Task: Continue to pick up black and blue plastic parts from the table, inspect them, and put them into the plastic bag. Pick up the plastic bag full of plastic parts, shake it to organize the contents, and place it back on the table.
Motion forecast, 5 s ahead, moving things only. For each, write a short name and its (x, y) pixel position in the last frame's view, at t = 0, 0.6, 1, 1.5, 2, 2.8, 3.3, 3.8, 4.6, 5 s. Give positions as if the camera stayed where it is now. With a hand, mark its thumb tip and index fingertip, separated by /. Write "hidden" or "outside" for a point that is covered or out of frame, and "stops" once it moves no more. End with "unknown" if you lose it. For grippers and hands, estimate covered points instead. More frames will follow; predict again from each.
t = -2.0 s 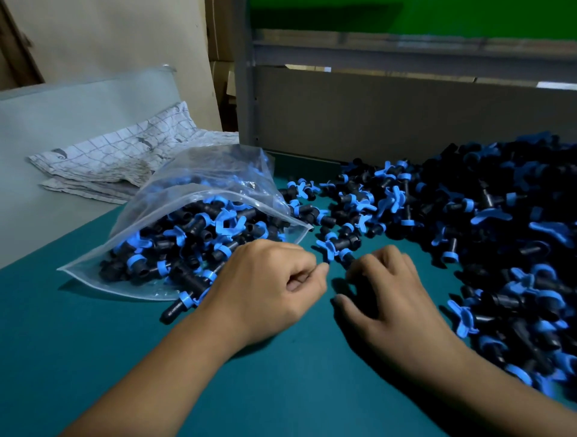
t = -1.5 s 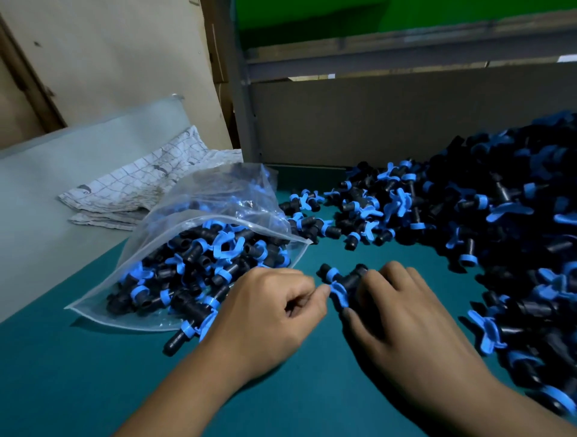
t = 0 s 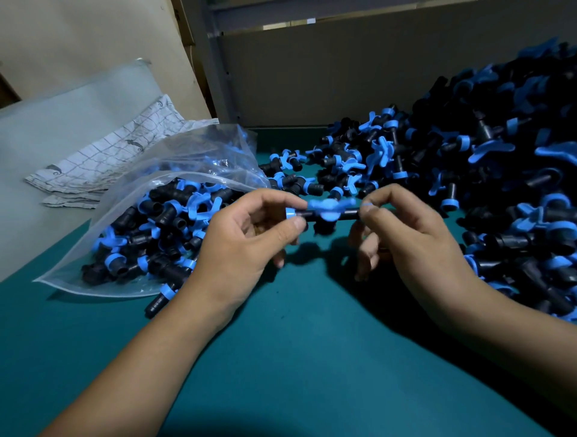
clear plastic zip bag of parts: (167, 214) (167, 214) (167, 214) (167, 214) (167, 214) (151, 204) (144, 231) (130, 209) outside (44, 91)
black and blue plastic valve: (328, 214) (314, 223) (314, 224) (119, 302) (74, 319) (74, 319) (74, 319) (74, 319) hidden hidden
left hand: (300, 224)/(303, 214) (280, 207)/(285, 221) (293, 217)/(289, 210) (154, 322)/(124, 306) (70, 300)/(67, 291) (50, 312)/(25, 313) (84, 372)/(71, 359) (141, 328)/(69, 332) unknown
right hand: (358, 211)/(364, 225) (349, 207)/(358, 243) (343, 223)/(348, 237) (337, 224)/(333, 234) (335, 237)/(335, 227) (276, 263)/(291, 254) (240, 326)/(249, 314) (246, 224)/(257, 228) outside outside

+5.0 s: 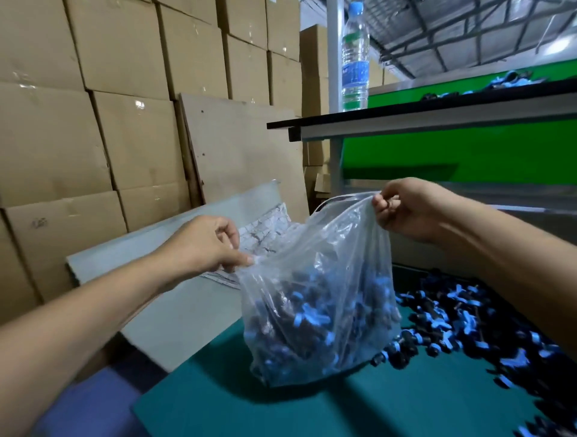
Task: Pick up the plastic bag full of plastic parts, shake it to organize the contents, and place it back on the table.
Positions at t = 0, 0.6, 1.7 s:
clear plastic zip bag of parts: (320, 297) (292, 223) (299, 270)
left hand: (252, 266)/(233, 253) (187, 99)/(188, 115) (178, 149)/(165, 151)
right hand: (380, 201)/(379, 193) (403, 110)/(407, 99) (428, 150)/(422, 139)

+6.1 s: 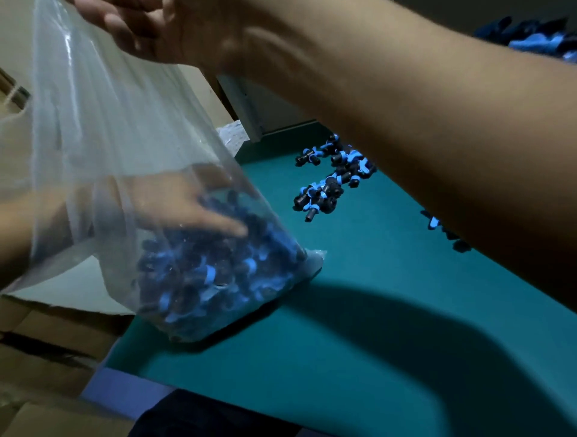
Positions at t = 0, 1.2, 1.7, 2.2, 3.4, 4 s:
clear plastic zip bag of parts: (176, 216) hidden hidden (154, 227) (146, 204) (160, 171)

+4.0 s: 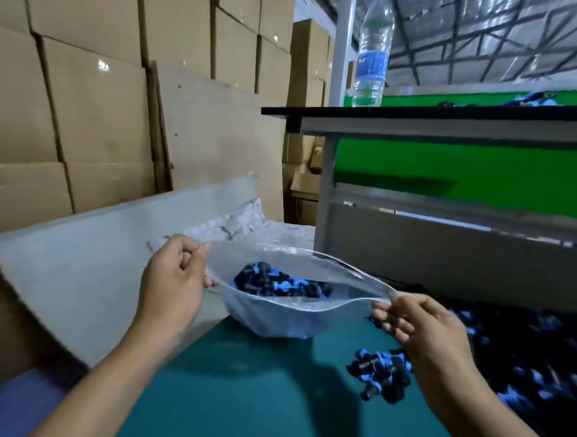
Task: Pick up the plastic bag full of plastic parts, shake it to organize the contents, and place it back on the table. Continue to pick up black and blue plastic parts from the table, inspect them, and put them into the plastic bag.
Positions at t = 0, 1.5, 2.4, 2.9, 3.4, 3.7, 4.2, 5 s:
clear plastic zip bag of parts: (287, 288) (267, 390) hidden hidden (301, 319) (308, 326) (328, 342) (328, 342)
left hand: (204, 242)/(202, 261) (292, 422)/(282, 375) unknown
right hand: (394, 296)/(392, 301) (321, 399)/(323, 395) unknown

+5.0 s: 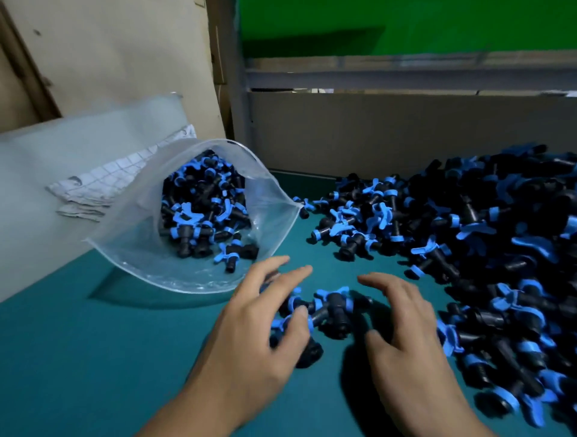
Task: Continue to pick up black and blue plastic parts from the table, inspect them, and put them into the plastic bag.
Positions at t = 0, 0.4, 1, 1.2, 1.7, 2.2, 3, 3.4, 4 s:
black and blue plastic valve: (335, 311) (361, 299) (348, 271) (359, 274) (360, 272) (337, 276) (196, 228) (198, 241) (200, 263)
black and blue plastic valve: (293, 308) (293, 308) (293, 308) (293, 308) (293, 308) (293, 308) (293, 308) (293, 308) (333, 279)
left hand: (305, 313)/(312, 270) (343, 291)/(355, 279) (326, 288)/(328, 271) (333, 293)/(334, 264) (328, 281)/(320, 285) (307, 265)/(296, 285) (173, 207)/(173, 231) (208, 214)/(212, 224) (319, 292)/(334, 260)
right hand: (365, 331)/(347, 283) (347, 315)/(355, 296) (371, 277)/(373, 276) (390, 267)/(374, 290) (402, 267)/(382, 279) (371, 285)/(367, 278) (358, 295)/(353, 284) (342, 302)/(347, 290) (359, 283)/(353, 284)

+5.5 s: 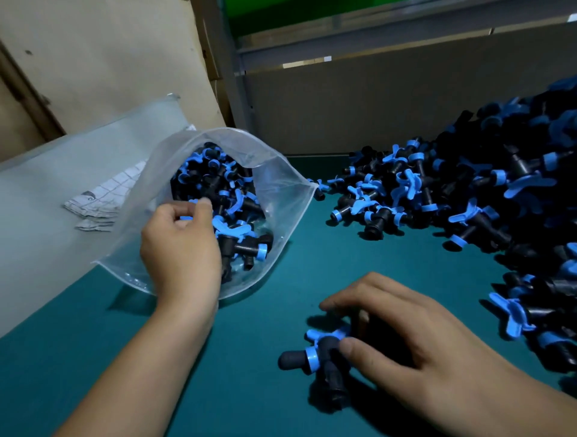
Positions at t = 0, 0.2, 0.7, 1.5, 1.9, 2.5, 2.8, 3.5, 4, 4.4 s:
black and blue plastic valve: (329, 362) (329, 362) (332, 318) (368, 261) (361, 255) (220, 213) (203, 230) (210, 266) stops
black and blue plastic valve: (379, 221) (379, 221) (379, 221) (379, 221) (379, 221) (379, 221) (379, 221) (379, 221) (380, 224) (371, 285)
left hand: (200, 198)/(203, 211) (196, 201)/(196, 221) (233, 221)/(252, 212) (346, 253)/(335, 279) (333, 252)/(340, 243) (185, 179)/(191, 204) (165, 209)/(173, 218) (293, 245)/(313, 258) (322, 281)/(347, 290) (370, 299)/(357, 266)
right hand: (344, 345)/(324, 312) (384, 373)/(315, 313) (355, 315)/(348, 305) (416, 242)/(402, 281) (394, 273)/(393, 257) (381, 271)/(374, 294) (387, 268)/(378, 287) (419, 273)/(418, 245) (391, 233)/(385, 217) (399, 273)/(389, 287)

